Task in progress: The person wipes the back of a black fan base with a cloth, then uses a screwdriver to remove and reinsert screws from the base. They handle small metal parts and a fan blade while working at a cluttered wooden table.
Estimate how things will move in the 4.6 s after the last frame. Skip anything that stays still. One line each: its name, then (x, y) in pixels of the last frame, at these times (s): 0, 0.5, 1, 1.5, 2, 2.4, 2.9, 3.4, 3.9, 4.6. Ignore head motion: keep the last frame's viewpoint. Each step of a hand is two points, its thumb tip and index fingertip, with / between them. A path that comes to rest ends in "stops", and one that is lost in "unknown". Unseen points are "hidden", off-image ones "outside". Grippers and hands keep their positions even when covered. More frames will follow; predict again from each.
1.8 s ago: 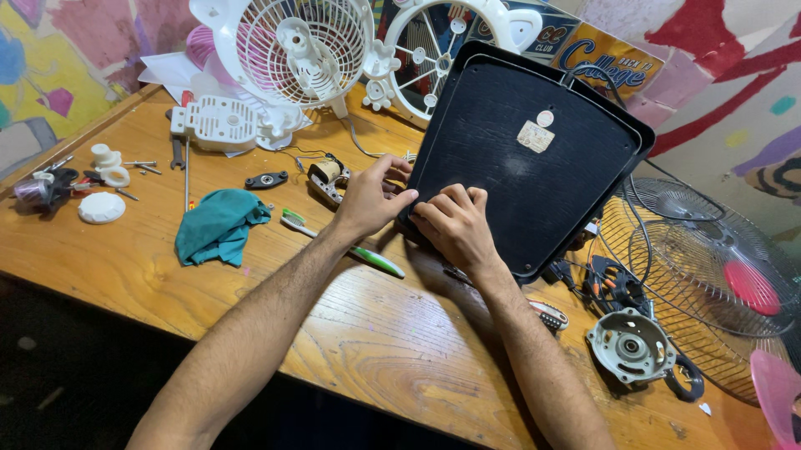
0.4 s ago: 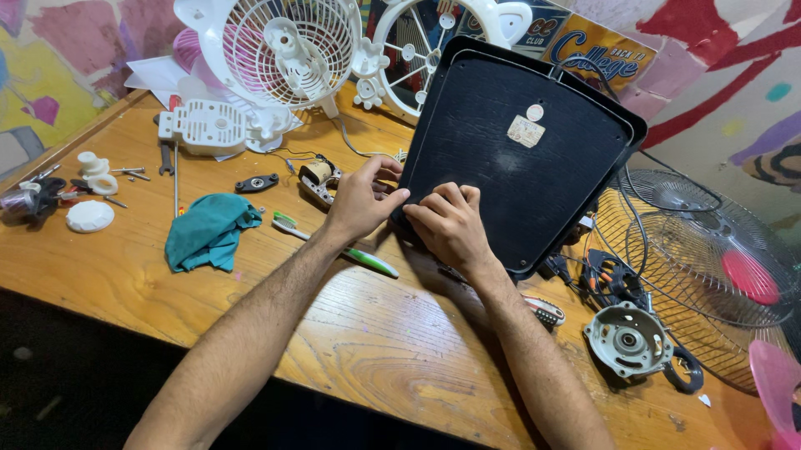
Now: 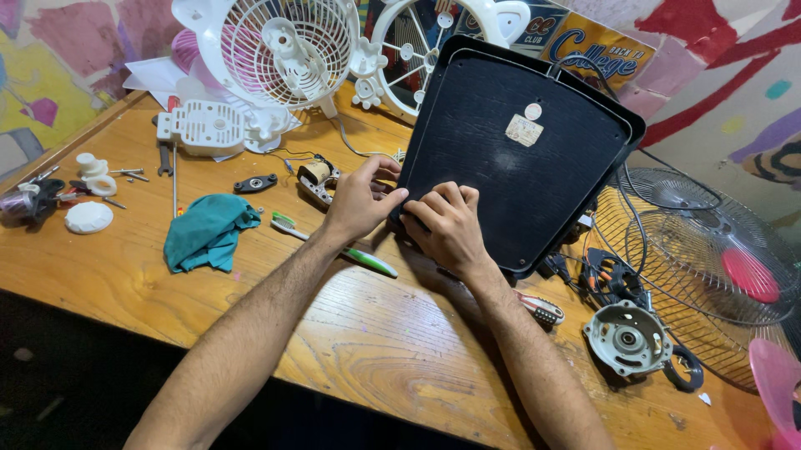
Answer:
screwdriver with stars-and-stripes handle: (526, 301) (526, 301) (526, 301) (526, 301) (526, 301) (526, 301) (526, 301) (526, 301) (526, 301) (504, 311)
left hand: (405, 191)/(398, 172) (405, 190)/(397, 171) (405, 190)/(397, 171) (405, 191)/(397, 171) (406, 191)/(397, 171) (406, 191)/(398, 173) (406, 192)/(398, 172) (406, 191)/(398, 172) (405, 195)/(399, 173) (408, 205)/(403, 190)
right hand: (403, 218)/(409, 209) (403, 215)/(410, 210) (406, 217)/(409, 208) (405, 212)/(413, 210) (406, 213)/(411, 213) (403, 210)/(414, 219) (405, 230)/(410, 215) (409, 210)/(412, 214) (418, 233)/(418, 213) (504, 302)/(507, 284)

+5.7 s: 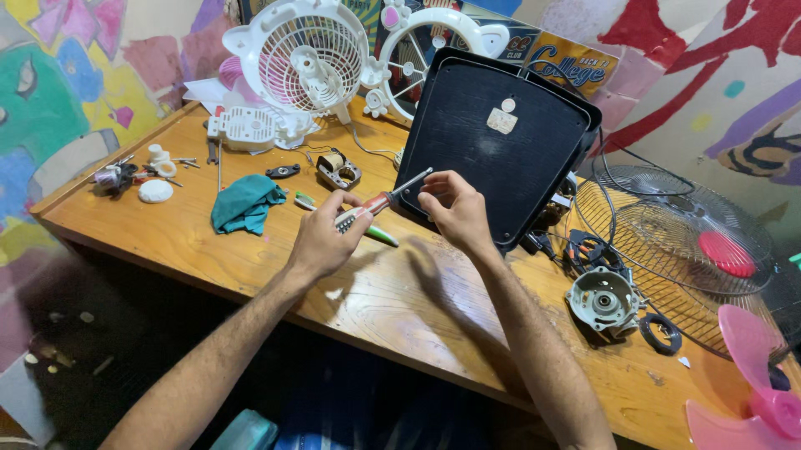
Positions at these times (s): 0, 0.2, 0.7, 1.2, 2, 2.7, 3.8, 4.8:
left hand: (368, 215)/(358, 208) (363, 218)/(353, 211) (355, 219)/(344, 217) (360, 216)/(346, 211) (376, 220)/(364, 211) (382, 208)/(369, 205) (387, 203)/(362, 198) (379, 212)/(371, 217)
right hand: (423, 196)/(427, 185) (426, 198)/(424, 179) (409, 198)/(410, 190) (405, 198)/(408, 193) (403, 197)/(407, 194) (403, 196)/(406, 192) (385, 211)/(385, 188) (392, 213)/(385, 189)

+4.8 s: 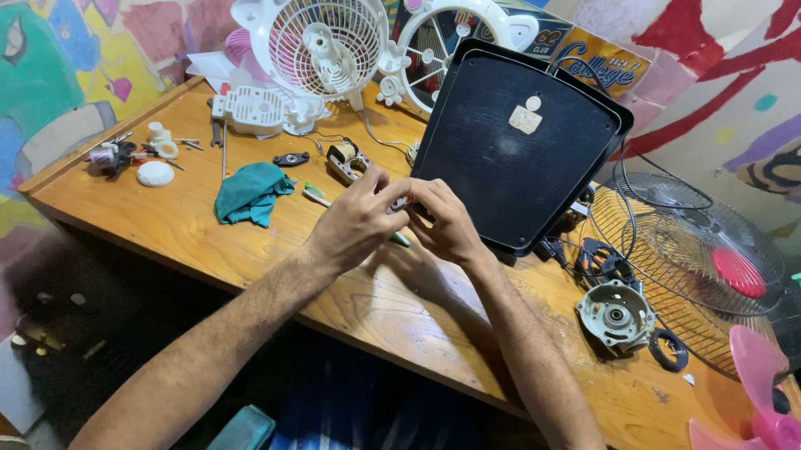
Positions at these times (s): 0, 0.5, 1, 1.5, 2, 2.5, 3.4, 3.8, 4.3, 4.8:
left hand: (393, 212)/(384, 217) (413, 214)/(391, 197) (371, 206)/(398, 197) (392, 220)/(427, 196) (404, 226)/(410, 190) (385, 222)/(420, 207) (378, 213)/(402, 204) (402, 230)/(396, 184) (399, 219)/(406, 191) (393, 226)/(415, 201)

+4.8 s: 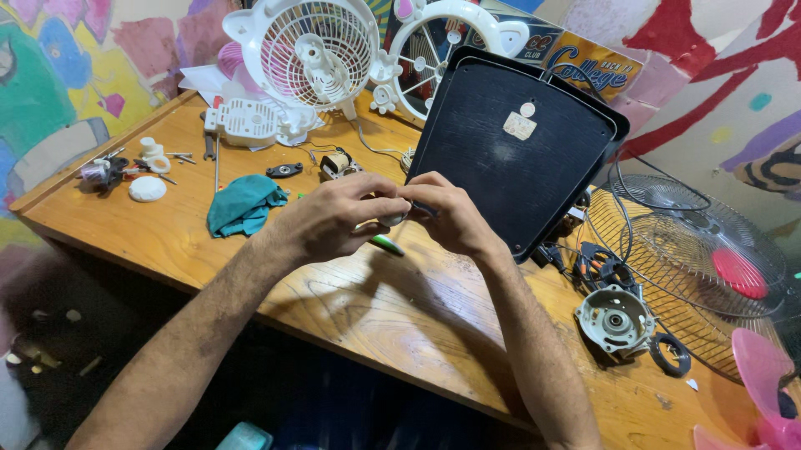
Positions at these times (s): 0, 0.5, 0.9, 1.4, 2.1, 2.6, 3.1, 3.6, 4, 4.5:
screwdriver with stars-and-stripes handle: (396, 215) (398, 203) (409, 196) (471, 159) (508, 155) (468, 175) (440, 199) (428, 241) stops
left hand: (386, 232)/(406, 208) (391, 220)/(410, 190) (406, 215)/(419, 172) (408, 190)/(405, 168) (413, 200)/(400, 179) (391, 201)/(400, 174) (377, 212)/(382, 204) (378, 225)/(382, 220) stops
right hand: (409, 214)/(394, 192) (404, 209)/(397, 183) (410, 208)/(405, 184) (457, 178)/(463, 154) (519, 147)/(565, 115) (476, 164)/(506, 147) (448, 197)/(468, 185) (435, 255)/(440, 241) (435, 263)/(443, 250) (435, 265)/(445, 250)

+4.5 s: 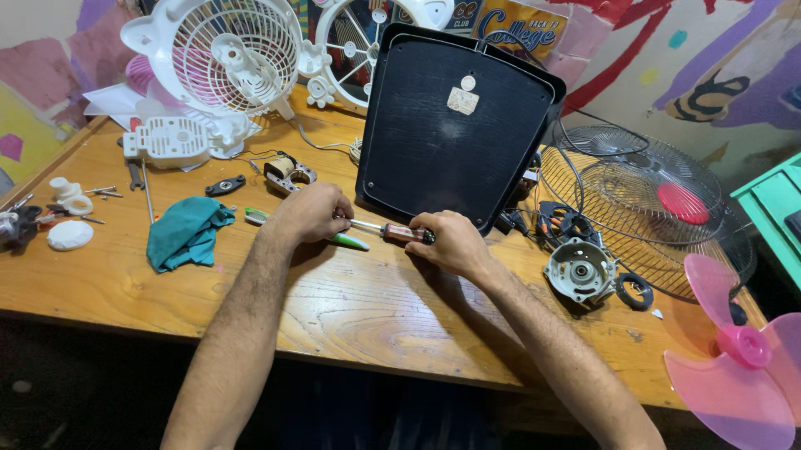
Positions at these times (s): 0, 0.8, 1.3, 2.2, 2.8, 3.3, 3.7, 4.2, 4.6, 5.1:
black fan base: (456, 129) (456, 129) (456, 129) (456, 129) (456, 129) (456, 129) (456, 129) (460, 155) (452, 152) (451, 153)
screwdriver with stars-and-stripes handle: (397, 233) (412, 235) stops
left hand: (344, 226)/(347, 218) (385, 223)/(383, 213) (546, 261)/(545, 257) (624, 309)/(647, 292) (637, 296)/(641, 288) (639, 261)/(632, 253) (580, 161)/(577, 150) (484, 105)/(494, 58) (473, 106)/(473, 57) (472, 106)/(472, 59)
right hand: (409, 249)/(415, 231) (450, 247)/(455, 224) (631, 255)/(632, 239) (641, 287)/(646, 289) (631, 285)/(637, 288) (648, 262)/(660, 257) (640, 177)/(641, 163) (570, 124)/(571, 111) (506, 106)/(507, 88) (481, 99)/(481, 87)

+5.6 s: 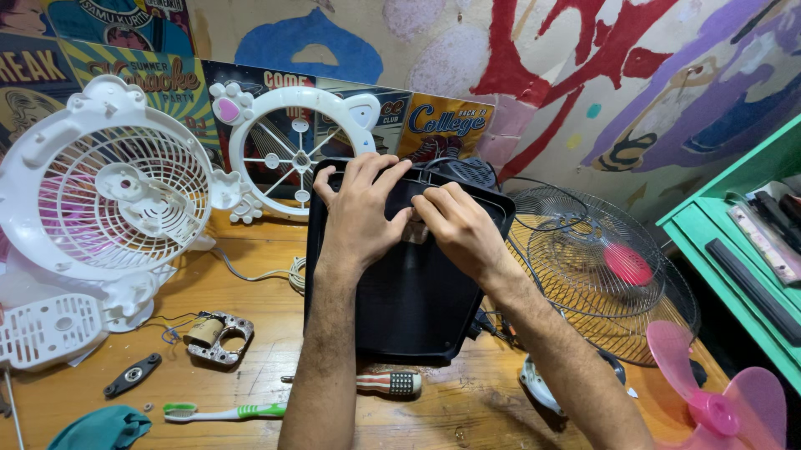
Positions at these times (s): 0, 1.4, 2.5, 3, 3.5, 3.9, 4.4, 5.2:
right hand: (426, 216)/(419, 199) (416, 214)/(424, 197) (416, 214)/(421, 203) (416, 215)/(419, 202) (416, 213)/(418, 204) (414, 206)/(425, 207) (407, 200)/(423, 202) (405, 181)/(420, 199)

